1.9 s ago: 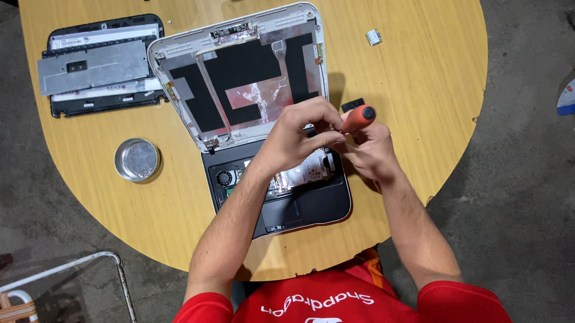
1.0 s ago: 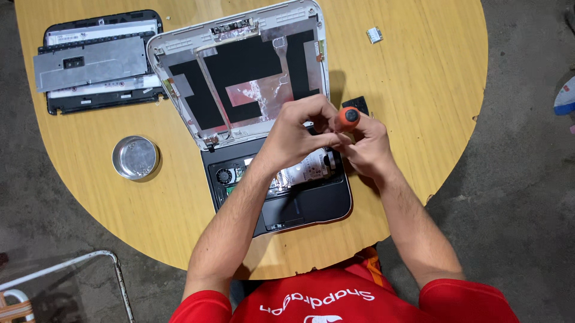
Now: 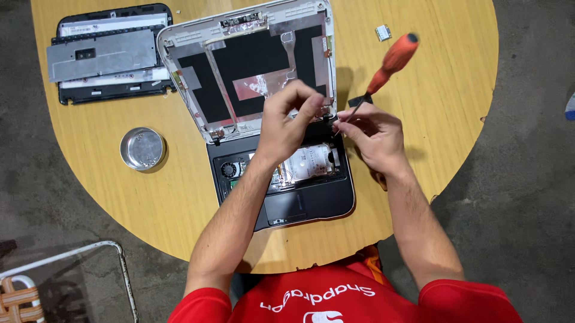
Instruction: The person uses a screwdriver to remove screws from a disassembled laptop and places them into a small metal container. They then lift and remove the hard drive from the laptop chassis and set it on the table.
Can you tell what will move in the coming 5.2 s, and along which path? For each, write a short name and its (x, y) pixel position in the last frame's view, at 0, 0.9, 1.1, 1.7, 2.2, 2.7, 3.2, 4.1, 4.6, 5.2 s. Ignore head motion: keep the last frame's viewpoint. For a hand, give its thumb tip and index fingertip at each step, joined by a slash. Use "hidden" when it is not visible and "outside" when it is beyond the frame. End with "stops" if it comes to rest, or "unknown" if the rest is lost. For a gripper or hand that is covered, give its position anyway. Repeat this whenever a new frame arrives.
long screwdriver with orange handle: (376, 83) (413, 79) (414, 80) (368, 83) (367, 90) (369, 93) (372, 95) (311, 151) (285, 169) (292, 159)
tiny screw: hidden (323, 144) (323, 145) (212, 158) (130, 168) hidden hidden hidden hidden hidden
left hand: (321, 94)/(323, 103) (321, 149)/(317, 143) (319, 148)/(319, 145) (156, 172)/(156, 172) (130, 169)/(127, 170) (126, 169)/(123, 169) (133, 173)/(131, 172) (262, 146)/(268, 138) (253, 180)/(274, 162) (272, 183)/(280, 169)
right hand: (336, 122)/(338, 113) (352, 122)/(353, 109) (353, 123)/(353, 110) (329, 134)/(328, 123) (337, 129)/(338, 119) (340, 132)/(341, 120) (333, 133)/(336, 124) (280, 181)/(275, 176) (277, 185)/(276, 186) (282, 184)/(284, 183)

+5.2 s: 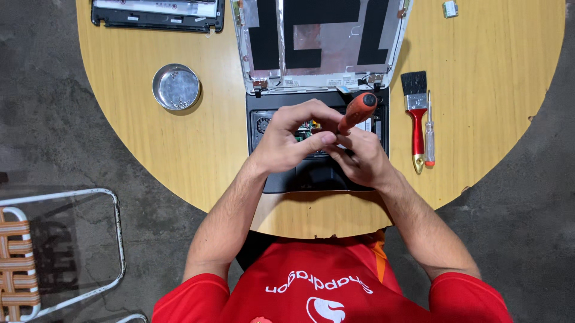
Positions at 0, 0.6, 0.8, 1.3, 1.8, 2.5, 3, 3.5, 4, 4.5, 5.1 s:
long screwdriver with orange handle: (350, 118) (345, 124) (341, 129) (338, 138) (355, 149) (348, 139) (340, 156) (339, 148) (320, 140) (354, 144) (412, 75)
left hand: (335, 135)/(344, 122) (337, 140)/(340, 132) (334, 145)/(338, 143) (330, 150)/(329, 151) (340, 154)/(340, 144) (337, 146)/(342, 143) (343, 159)/(337, 153) (337, 154)/(333, 148) (337, 151)/(334, 145) (338, 148)/(344, 144) (308, 130)/(306, 128)
right hand: (325, 147)/(327, 146) (329, 145)/(327, 146) (331, 149)/(329, 150) (329, 148)/(328, 148) (326, 150)/(333, 155) (328, 144)/(328, 147) (317, 153)/(330, 152) (320, 150)/(329, 151) (322, 143)/(331, 150) (324, 149)/(331, 150) (350, 127)/(353, 114)

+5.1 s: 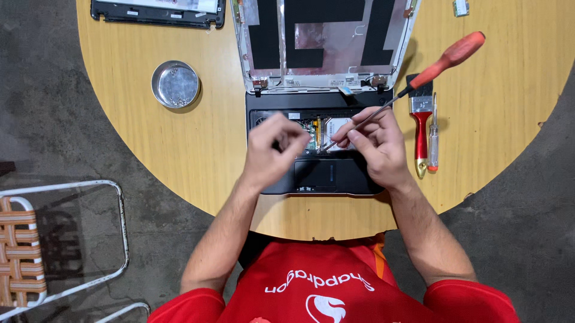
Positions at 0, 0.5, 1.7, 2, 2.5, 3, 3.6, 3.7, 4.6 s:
long screwdriver with orange handle: (419, 81) (388, 104) (382, 115) (373, 121) (346, 132) (351, 135) (415, 92) (413, 89) (407, 79)
left hand: (309, 134)/(306, 133) (305, 144)/(307, 141) (304, 144)/(306, 141) (305, 145)/(307, 141) (331, 146)/(341, 143) (346, 155)/(333, 139) (315, 162)/(316, 151) (314, 160)/(315, 149) (316, 159)/(316, 154)
right hand: (352, 132)/(356, 119) (334, 142)/(334, 133) (332, 145)/(328, 135) (327, 149)/(322, 138) (330, 151)/(324, 147) (330, 151)/(326, 148) (355, 134)/(351, 124) (357, 131)/(353, 123) (362, 126)/(362, 117)

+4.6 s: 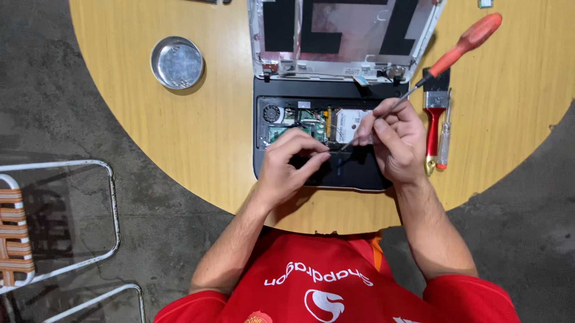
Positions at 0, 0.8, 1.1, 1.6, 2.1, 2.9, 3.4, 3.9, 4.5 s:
long screwdriver with orange handle: (431, 74) (411, 96) (419, 97) (403, 99) (453, 97) (371, 75) (356, 79) (373, 78) (360, 91)
tiny screw: (329, 153) (160, 77) (162, 74) hidden hidden hidden hidden hidden hidden
left hand: (329, 153)/(329, 148) (158, 80)/(158, 77) (160, 78)/(159, 73) (158, 89)/(158, 82) (222, 126)/(223, 122) (266, 125)/(268, 116) (362, 91)/(376, 73) (367, 96)/(376, 94) (357, 105)/(358, 97)
right hand: (378, 121)/(378, 111) (368, 123)/(371, 116) (372, 122)/(375, 116) (343, 119)/(341, 117) (384, 112)/(378, 106) (335, 94)/(334, 88) (338, 103)/(340, 104) (340, 92)/(354, 107) (343, 101)/(344, 106)

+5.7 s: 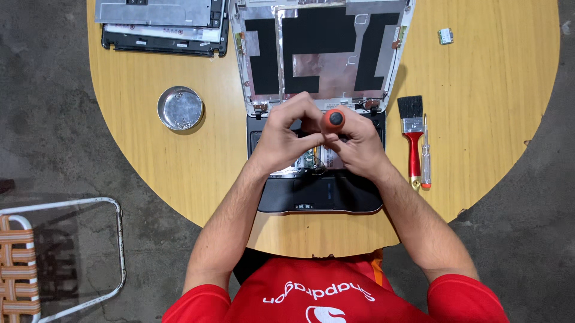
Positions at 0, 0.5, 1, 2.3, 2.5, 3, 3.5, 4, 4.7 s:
long screwdriver with orange handle: (332, 122) (330, 128) (329, 118) (413, 80) (411, 80) (409, 80) (369, 103) stops
tiny screw: hidden hidden hidden (316, 140) (314, 139) (310, 136) (231, 127) (163, 119) (161, 119)
left hand: (334, 134)/(330, 126) (331, 137)/(323, 133) (324, 131)/(332, 124) (312, 144)/(312, 134) (312, 143)/(311, 136) (305, 136)/(307, 133) (195, 126)/(194, 125) (164, 121)/(161, 120) (161, 121)/(161, 121)
right hand: (321, 128)/(323, 140) (318, 138)/(326, 136) (325, 130)/(322, 131) (363, 111)/(360, 100) (361, 111)/(359, 101) (361, 112)/(357, 102) (327, 143)/(322, 134) (334, 139)/(333, 131) (336, 139)/(334, 131)

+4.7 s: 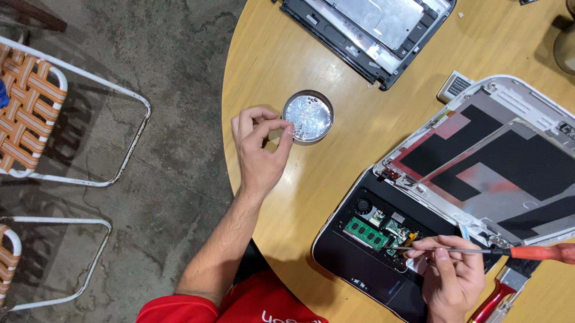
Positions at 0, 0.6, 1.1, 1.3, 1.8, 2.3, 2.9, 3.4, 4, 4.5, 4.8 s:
long screwdriver with orange handle: (510, 252) (514, 251) (542, 263) outside outside outside outside outside outside (485, 313) (456, 319)
left hand: (291, 126)/(292, 127) (288, 123)/(289, 124) (281, 132)/(280, 129) (289, 166)/(292, 162) (316, 190)/(319, 184) (317, 172)/(318, 172) (326, 177)/(312, 179) (322, 168)/(310, 175) (322, 166)/(329, 169) (318, 168)/(333, 170) (333, 188)/(340, 190)
right hand: (441, 249)/(442, 238) (443, 249)/(445, 238) (459, 257)/(463, 249) (506, 278)/(513, 273) (553, 304)/(562, 297) (567, 313)/outside outside outside (467, 309)/(474, 305) (419, 273)/(427, 265) (418, 285)/(416, 277)

